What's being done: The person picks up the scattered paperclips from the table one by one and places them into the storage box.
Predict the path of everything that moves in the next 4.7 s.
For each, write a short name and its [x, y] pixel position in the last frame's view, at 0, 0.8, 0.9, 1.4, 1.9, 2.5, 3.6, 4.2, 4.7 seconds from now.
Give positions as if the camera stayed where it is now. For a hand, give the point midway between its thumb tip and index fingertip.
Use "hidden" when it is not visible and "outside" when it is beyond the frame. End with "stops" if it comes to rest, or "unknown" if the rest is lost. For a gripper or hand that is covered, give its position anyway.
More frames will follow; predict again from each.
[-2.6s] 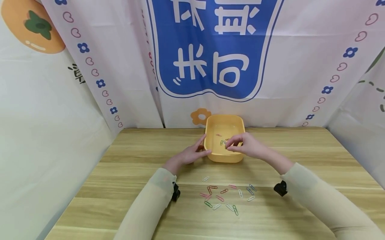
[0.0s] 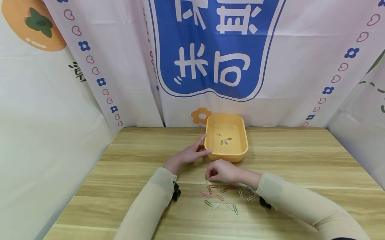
white paperclip: [207, 181] [216, 179] [218, 177] [224, 169] [232, 156] [240, 135] [233, 117] [232, 122] hidden
right hand: [203, 179] [213, 177] [215, 176] [222, 168] [229, 156] [237, 137] [229, 117] [229, 122] [232, 124]

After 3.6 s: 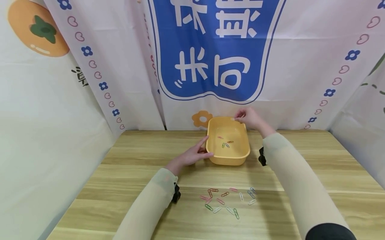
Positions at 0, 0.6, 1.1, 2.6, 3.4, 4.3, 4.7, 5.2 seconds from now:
pink paperclip: [233, 190] [233, 190] [233, 190] [233, 190] [232, 189] [229, 182] [230, 166] [234, 147]
right hand: [230, 120] [230, 125] [233, 126] [231, 180] [228, 189] [225, 182] [226, 165] [230, 146]

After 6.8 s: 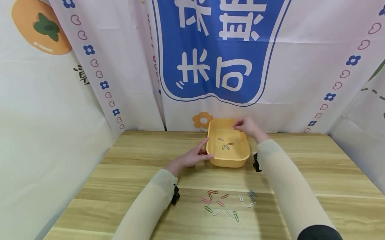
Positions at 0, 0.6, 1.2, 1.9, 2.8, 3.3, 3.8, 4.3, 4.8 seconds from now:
pink paperclip: [234, 129] [230, 139] stops
red paperclip: [225, 196] [225, 196] [225, 196] [225, 196] [225, 195] [224, 196] [222, 195] [220, 182] [227, 168]
right hand: [229, 128] [228, 127] [231, 138] [222, 176] [219, 195] [219, 195] [218, 193] [217, 183] [222, 168]

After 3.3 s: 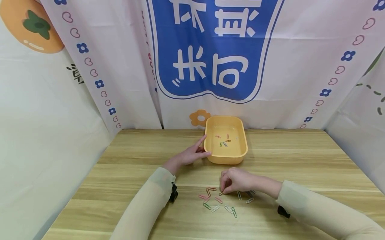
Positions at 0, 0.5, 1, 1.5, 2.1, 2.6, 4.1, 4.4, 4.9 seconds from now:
red paperclip: [221, 193] [219, 192] [218, 179] [224, 166] [229, 141] [229, 127] [221, 139] stops
right hand: [217, 192] [216, 191] [214, 181] [219, 166] [226, 142] [224, 127] [220, 128] [221, 127] [218, 133]

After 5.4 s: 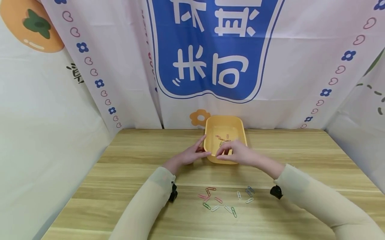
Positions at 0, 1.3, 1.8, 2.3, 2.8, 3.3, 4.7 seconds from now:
red paperclip: [212, 189] [211, 190] [210, 191] [211, 189] [213, 184] [218, 174] [232, 126]
right hand: [212, 158] [206, 190] [206, 190] [207, 189] [209, 182] [214, 174] [229, 126]

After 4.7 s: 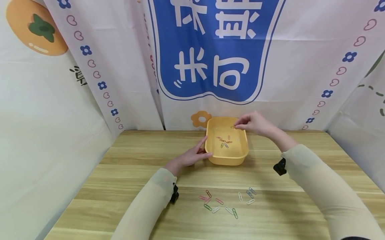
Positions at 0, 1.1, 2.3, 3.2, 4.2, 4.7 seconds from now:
red paperclip: [233, 127] [229, 140] stops
right hand: [230, 127] [225, 132] [227, 154] [232, 189] [233, 196] [234, 195]

